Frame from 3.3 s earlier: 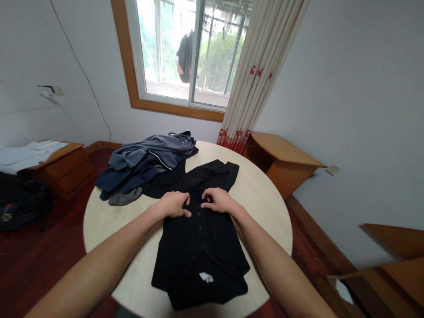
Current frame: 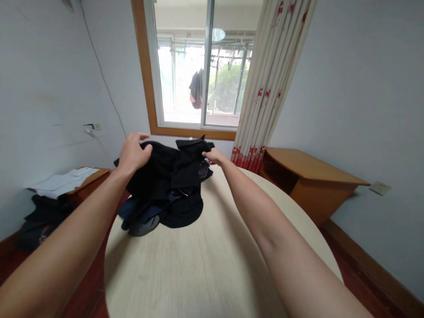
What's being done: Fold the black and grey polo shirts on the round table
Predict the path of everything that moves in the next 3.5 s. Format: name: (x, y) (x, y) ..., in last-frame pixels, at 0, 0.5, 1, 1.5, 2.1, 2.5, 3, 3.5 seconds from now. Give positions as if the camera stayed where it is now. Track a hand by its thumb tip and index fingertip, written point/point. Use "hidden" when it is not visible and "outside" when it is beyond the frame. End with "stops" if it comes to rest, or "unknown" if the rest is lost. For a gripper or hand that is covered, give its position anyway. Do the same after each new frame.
black polo shirt with striped sleeve: (166, 170) (165, 182) (168, 183) (174, 184) stops
left hand: (152, 146)/(149, 139) (194, 202)/(189, 183) (195, 199)/(193, 188) (208, 217)/(202, 227) (205, 218)/(202, 226) (205, 218)/(202, 226) (205, 213)/(203, 220) (190, 199)/(190, 192)
right hand: (200, 154)/(203, 154) (227, 212)/(227, 207) (233, 214)/(232, 214) (232, 217)/(236, 224) (231, 222)/(238, 230) (234, 221)/(241, 228) stops

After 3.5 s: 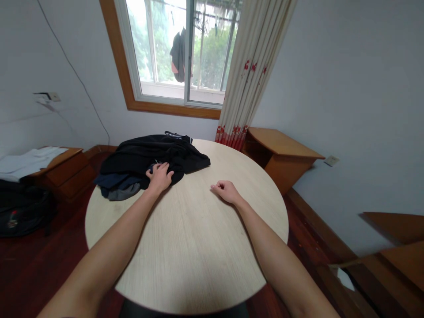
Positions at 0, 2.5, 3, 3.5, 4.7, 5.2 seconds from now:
black polo shirt with striped sleeve: (152, 155) (220, 178) (215, 178) (211, 193) (210, 212) (209, 225)
left hand: (171, 171)/(171, 165) (189, 185)/(189, 182) (171, 70)/(161, 70) (201, 174)/(200, 167) (196, 220)/(196, 201) (196, 254)/(196, 226)
right hand: (212, 186)/(217, 192) (289, 163)/(291, 159) (351, 77)/(311, 81) unknown

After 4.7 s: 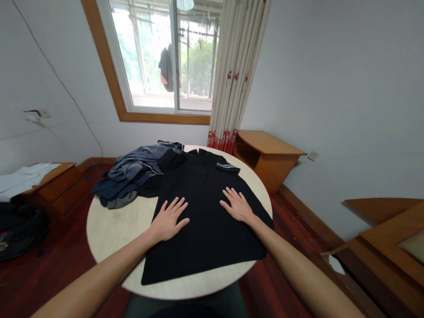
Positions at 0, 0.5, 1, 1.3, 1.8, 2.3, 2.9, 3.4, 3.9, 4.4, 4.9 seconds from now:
black polo shirt with striped sleeve: (204, 212) (202, 225) (202, 213) (204, 210) (205, 208) (204, 210) (203, 205) (203, 205) (205, 206) (206, 207) (203, 203)
left hand: (190, 219)/(189, 203) (190, 248)/(190, 224) (183, 189)/(183, 185) (170, 167)/(175, 163) (168, 163)/(168, 161) unknown
right hand: (219, 201)/(221, 191) (227, 218)/(231, 203) (219, 182)/(220, 178) (230, 171)/(234, 167) (238, 171)/(243, 172) (233, 170)/(239, 169) (215, 169)/(219, 166) (219, 165)/(220, 168) (220, 170)/(217, 169) (221, 168)/(222, 169) (220, 164)/(219, 158)

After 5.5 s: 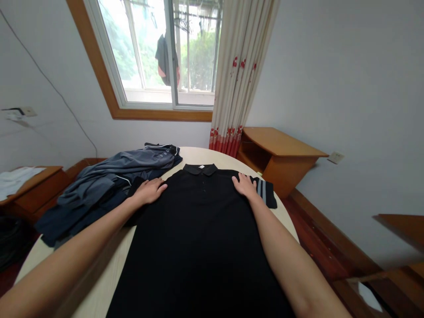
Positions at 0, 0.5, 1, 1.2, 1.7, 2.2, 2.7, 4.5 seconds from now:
left hand: (166, 184)/(166, 183) (157, 182)/(152, 181) unknown

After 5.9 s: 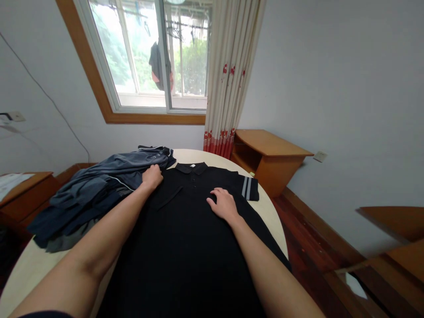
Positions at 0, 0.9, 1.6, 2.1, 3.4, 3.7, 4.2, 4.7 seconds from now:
black polo shirt with striped sleeve: (193, 233) (193, 235) (192, 234) hidden (192, 233) (193, 231) (196, 222) (196, 223)
left hand: (162, 173)/(160, 171) (175, 188)/(171, 181) (183, 195)/(184, 189) (186, 200)/(186, 193) (186, 201)/(187, 194) (177, 185)/(178, 182) (177, 175)/(171, 170) (193, 183)/(190, 176)
right hand: (208, 198)/(209, 194) (208, 198)/(210, 193) (247, 183)/(257, 181) unknown

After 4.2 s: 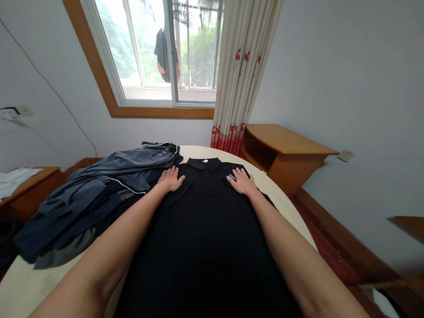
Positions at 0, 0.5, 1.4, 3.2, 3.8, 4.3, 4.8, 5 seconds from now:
black polo shirt with striped sleeve: (205, 230) (206, 232) (204, 270) (233, 275) (229, 247) (228, 244) (227, 235) (225, 227)
left hand: (184, 176)/(177, 169) (202, 186)/(199, 177) (167, 242)/(164, 219) (195, 213)/(192, 206) (179, 169)/(180, 167) (193, 169)/(196, 160) (198, 167)/(193, 160) (196, 163)/(192, 156)
right hand: (227, 177)/(232, 171) (213, 183)/(214, 174) (212, 220)/(217, 205) (204, 238)/(202, 224) (209, 242)/(200, 239) (215, 246)/(205, 242) (211, 228)/(204, 224) (209, 215)/(203, 210)

